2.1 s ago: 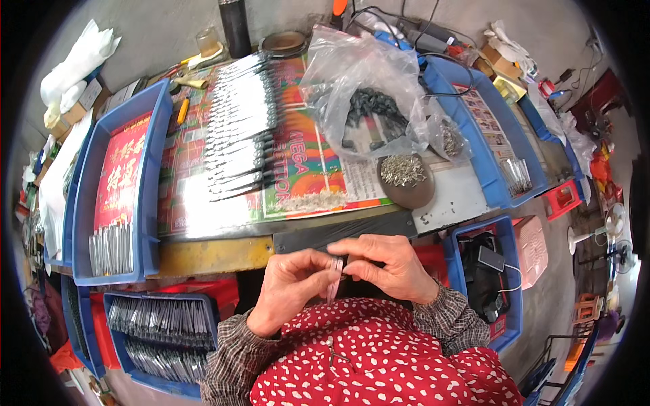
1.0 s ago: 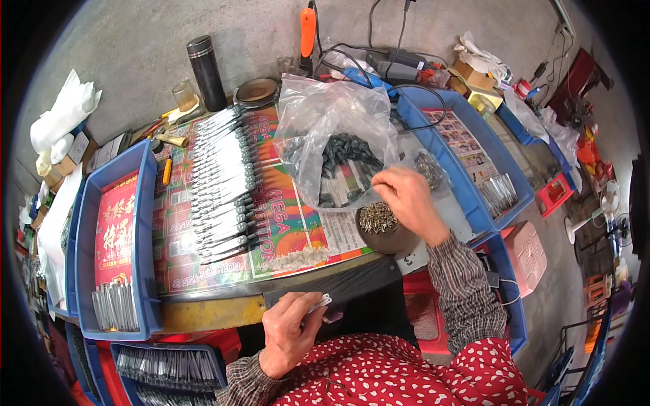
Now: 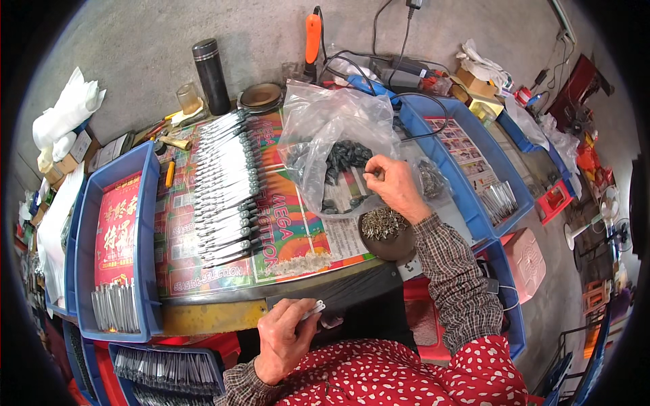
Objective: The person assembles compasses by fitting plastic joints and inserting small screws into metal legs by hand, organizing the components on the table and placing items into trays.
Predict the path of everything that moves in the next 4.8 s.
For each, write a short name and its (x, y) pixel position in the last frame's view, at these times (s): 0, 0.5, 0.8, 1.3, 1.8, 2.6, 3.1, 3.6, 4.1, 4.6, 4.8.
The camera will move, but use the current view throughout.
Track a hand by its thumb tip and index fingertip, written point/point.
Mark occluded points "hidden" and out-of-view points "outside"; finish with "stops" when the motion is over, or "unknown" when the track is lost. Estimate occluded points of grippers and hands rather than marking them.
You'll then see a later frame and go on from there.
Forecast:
pair of metal compass legs: (314, 310) (313, 314) (321, 319) (325, 325) (324, 325) (330, 326) (328, 332) (327, 332) (328, 327) (317, 319) (315, 317)
dark plastic compass joint: (378, 175) (371, 215) (351, 286) (342, 309) (340, 311) (338, 321) (340, 327) (337, 326) (337, 322) (329, 311) (326, 310)
left hand: (314, 314)/(312, 303) (313, 320)/(311, 308) (323, 323)/(322, 311) (327, 330)/(325, 318) (323, 329)/(324, 317) (324, 330)/(327, 318) (331, 335)/(330, 323) (329, 333)/(328, 321) (328, 329)/(327, 317) (320, 322)/(320, 308) (317, 317)/(315, 306)
right hand: (366, 178)/(369, 172) (374, 210)/(371, 201) (360, 279)/(356, 270) (351, 303)/(347, 293) (351, 305)/(350, 300) (346, 312)/(342, 310) (346, 327)/(337, 319) (343, 326)/(337, 317) (341, 323)/(335, 312) (399, 249)/(403, 235) (394, 254)/(401, 232)

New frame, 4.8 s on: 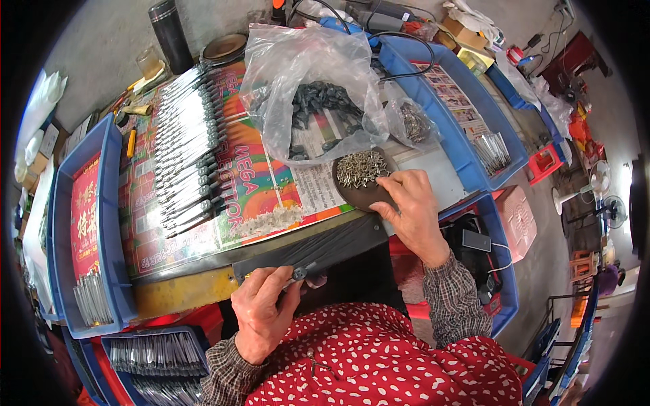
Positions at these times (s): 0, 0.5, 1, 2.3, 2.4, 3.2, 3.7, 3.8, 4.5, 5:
pair of metal compass legs: (289, 282) (293, 284) (291, 292) (308, 293) hidden hidden hidden hidden (298, 298) hidden
dark plastic compass joint: (301, 273) (305, 274) (305, 281) (311, 290) (311, 289) (305, 274) (305, 275) (302, 277) (311, 289) (309, 284)
left hand: (292, 282)/(288, 270) (295, 284)/(292, 271) (297, 289)/(292, 278) (308, 297)/(304, 284) (307, 298)/(304, 284) (297, 285)/(295, 271) (298, 287)/(294, 273) (297, 289)/(293, 275) (305, 296)/(300, 283) (305, 297)/(301, 283)
right hand: (375, 205)/(383, 180) (370, 214)/(378, 194) (381, 210)/(382, 204) (316, 286)/(315, 280) (317, 289)/(315, 282) (362, 213)/(371, 184) (367, 214)/(372, 197) (370, 214)/(372, 203) (323, 287)/(322, 280) (321, 296)/(312, 283)

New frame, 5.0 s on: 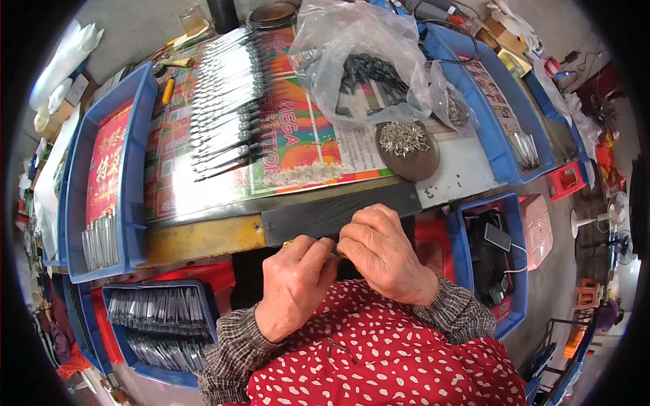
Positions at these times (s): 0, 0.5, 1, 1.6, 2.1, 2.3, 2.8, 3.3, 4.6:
pair of metal compass legs: hidden hidden hidden (269, 198) (232, 117) (239, 111) (242, 109) (222, 122) hidden
dark plastic compass joint: (341, 244) (340, 238) (340, 233) (281, 190) (245, 112) (252, 105) (258, 105) (253, 112) hidden
left hand: (331, 259)/(331, 243) (325, 248)/(323, 233) (326, 249)/(328, 230) (271, 204)/(272, 186) (228, 125)/(233, 108) (236, 121)/(242, 104) (245, 113)/(251, 100) (202, 162)/(205, 146) (108, 219)/(109, 208)
right hand: (350, 258)/(344, 242) (343, 254)/(333, 240) (334, 242)/(335, 227) (345, 227)/(344, 208) (343, 229)/(342, 214) (344, 229)/(343, 214) (346, 230)/(344, 216) (349, 227)/(344, 217) (393, 210)/(394, 202)

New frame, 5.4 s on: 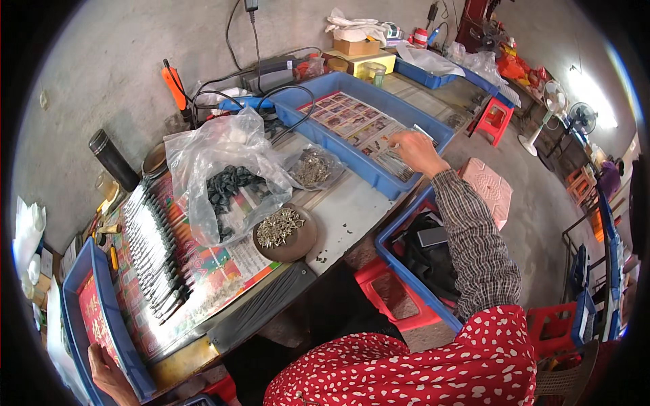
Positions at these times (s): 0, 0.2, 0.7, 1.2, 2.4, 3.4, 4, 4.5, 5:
metal compass leg: hidden hidden hidden hidden (217, 349) (268, 336) (271, 337) (276, 353) (274, 329)
metal compass leg: hidden hidden hidden hidden (348, 202) (276, 336) (278, 340) (280, 352) (278, 329)
left hand: (100, 345)/(96, 341) (111, 337)/(105, 330) (146, 335)/(143, 330) (165, 342)/(161, 339) (214, 340)/(211, 338) (267, 335)/(269, 330) (269, 335)/(271, 330) (276, 342)/(280, 340) (278, 334)/(270, 323)
right hand: (402, 147)/(395, 144) (404, 148)/(391, 143) (406, 148)/(396, 145) (407, 149)/(403, 147) (353, 213)/(346, 202) (279, 342)/(256, 320) (279, 342)/(255, 319) (284, 347)/(263, 332) (280, 330)/(270, 321)

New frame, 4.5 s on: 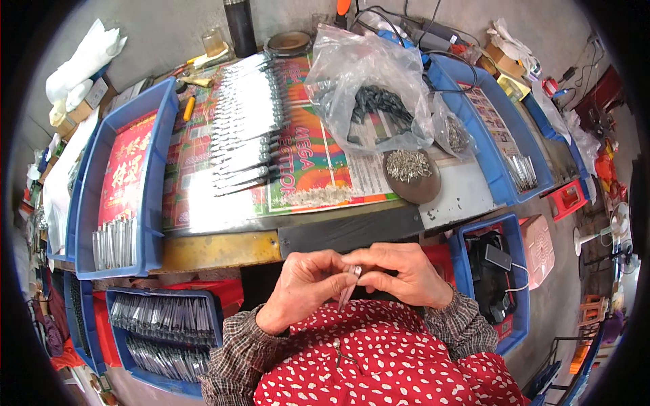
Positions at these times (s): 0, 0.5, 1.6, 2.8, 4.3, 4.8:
metal compass leg: (345, 286) (358, 259) (327, 246) (337, 267) (341, 271) (341, 278)
metal compass leg: (350, 287) (362, 262) (329, 250) (338, 271) (343, 275) (343, 281)
dark plastic compass joint: hidden hidden hidden (368, 245) (355, 263) (349, 274)
left hand: (353, 275)/(356, 274) (357, 267)/(354, 252) (324, 254)/(326, 239) (332, 277)/(335, 260) (336, 279)/(339, 265) (338, 282)/(341, 268)
right hand: (360, 283)/(347, 258) (366, 263)/(361, 250) (394, 118)/(399, 120) (365, 254)/(363, 232) (359, 260)/(352, 253) (352, 269)/(346, 265)

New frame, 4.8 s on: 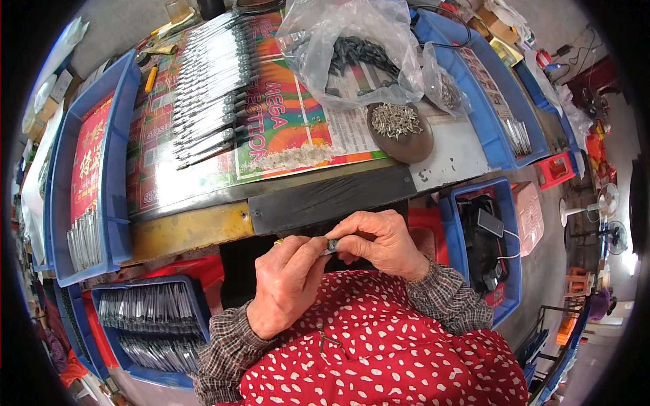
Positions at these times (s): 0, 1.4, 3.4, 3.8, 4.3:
metal compass leg: (324, 251) (310, 243) (320, 254) (322, 255) hidden
metal compass leg: (326, 254) (312, 247) (322, 256) (325, 257) hidden
right hand: (335, 240)/(329, 236) (389, 184)/(393, 169) (341, 241)/(347, 232) (333, 246)/(338, 237) (333, 254)/(335, 242)

